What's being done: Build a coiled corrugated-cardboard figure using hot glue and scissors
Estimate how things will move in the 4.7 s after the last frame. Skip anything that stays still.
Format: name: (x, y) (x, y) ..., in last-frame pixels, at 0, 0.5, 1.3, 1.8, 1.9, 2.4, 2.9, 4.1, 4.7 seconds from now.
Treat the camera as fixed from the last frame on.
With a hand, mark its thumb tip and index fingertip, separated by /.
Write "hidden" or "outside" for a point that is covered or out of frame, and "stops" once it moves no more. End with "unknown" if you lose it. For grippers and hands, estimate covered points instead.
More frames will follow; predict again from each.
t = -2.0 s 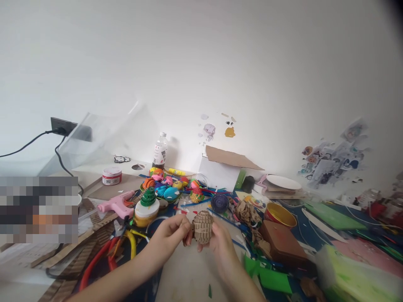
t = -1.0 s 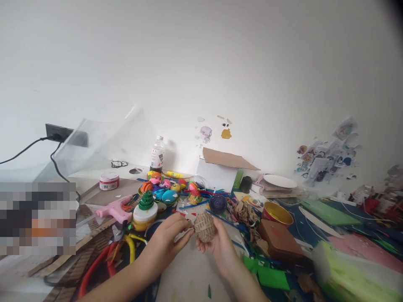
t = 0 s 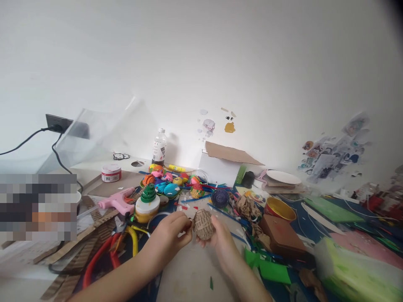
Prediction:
coiled brown cardboard figure: (203, 225) (205, 223) (203, 225) (203, 223) (204, 222) (203, 221) (203, 220) (205, 215) (209, 212)
small curled cardboard strip: (190, 225) (190, 216) (191, 219) (191, 215) (191, 213) (192, 217) (192, 217) (192, 214) (185, 270)
left hand: (186, 225)/(188, 234) (189, 222)/(189, 229) (188, 222)/(192, 229) (189, 220)/(190, 225) (190, 220)/(192, 221) (193, 222)/(189, 227) (193, 221)/(188, 229) (195, 221)/(193, 227) (193, 224)/(192, 231)
right hand: (210, 214)/(199, 225) (212, 213)/(199, 224) (208, 216)/(199, 226) (209, 214)/(201, 227) (209, 213)/(201, 223) (208, 216)/(199, 214) (208, 217)/(202, 211) (206, 218)/(209, 204) (213, 212)/(215, 203)

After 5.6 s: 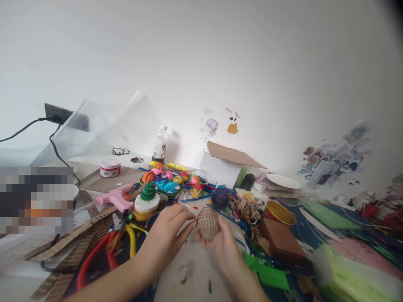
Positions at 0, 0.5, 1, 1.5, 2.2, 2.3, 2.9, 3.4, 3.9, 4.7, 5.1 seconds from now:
coiled brown cardboard figure: (208, 223) (207, 226) (204, 227) (202, 224) (208, 223) (210, 221) (202, 219) (201, 218) (202, 217) (201, 218) (201, 222)
left hand: (193, 222)/(196, 221) (191, 218)/(189, 231) (195, 223)/(194, 224) (192, 223)/(189, 234) (186, 220)/(187, 229) (185, 221)/(183, 231) (194, 224)/(199, 227) (195, 223)/(194, 231) (194, 224)/(198, 227) (190, 223)/(194, 211) (200, 238)/(202, 207)
right hand: (219, 215)/(202, 219) (217, 216)/(202, 224) (211, 219)/(201, 222) (204, 224)/(201, 213) (219, 217)/(204, 215) (221, 216)/(205, 216) (205, 223)/(204, 210) (202, 224)/(205, 210) (200, 227)/(204, 210) (200, 229)/(207, 207) (202, 235)/(205, 208)

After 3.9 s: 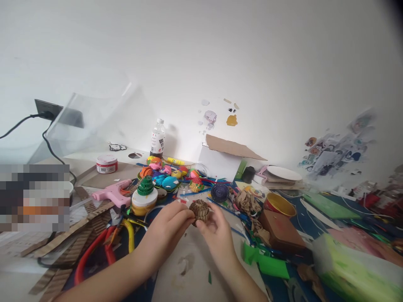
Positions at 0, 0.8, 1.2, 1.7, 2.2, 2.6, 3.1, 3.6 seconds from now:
coiled brown cardboard figure: (200, 211) (199, 212) (199, 216) (195, 215) (196, 222) (197, 223) (201, 216) (203, 215)
left hand: (192, 218)/(195, 221) (188, 217)/(192, 205) (197, 232)/(200, 201) (197, 227)/(197, 205) (197, 237)/(199, 216) (198, 237)/(199, 217) (198, 228)/(200, 203) (194, 219)/(199, 210)
right hand: (198, 221)/(202, 204) (198, 223)/(206, 201) (200, 229)/(202, 202) (210, 227)/(205, 203) (209, 222)/(205, 215) (211, 221)/(203, 216) (211, 214)/(205, 207) (215, 212)/(207, 205)

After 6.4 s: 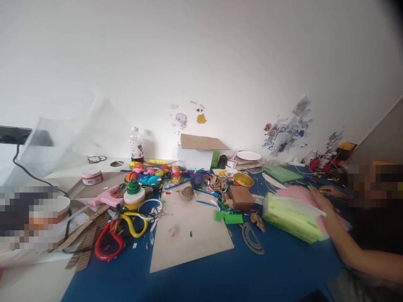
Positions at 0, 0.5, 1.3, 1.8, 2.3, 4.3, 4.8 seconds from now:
green paper rectangle: (233, 218) (230, 216) (192, 207) stops
long corrugated cardboard strip: (82, 229) (82, 229) (82, 229) (82, 229) (80, 226) (79, 215) (79, 215)
right hand: (292, 283)/(276, 262) (234, 229)/(227, 219) (193, 222)/(188, 210) (195, 223)/(191, 221) (197, 222)/(191, 226) unknown

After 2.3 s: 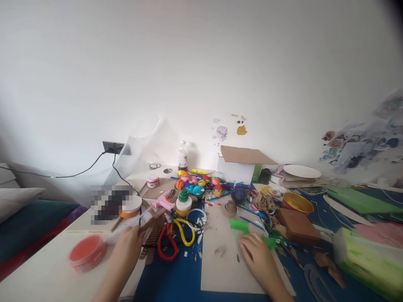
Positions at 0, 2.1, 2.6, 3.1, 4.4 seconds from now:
long corrugated cardboard strip: (150, 221) (156, 215) stops

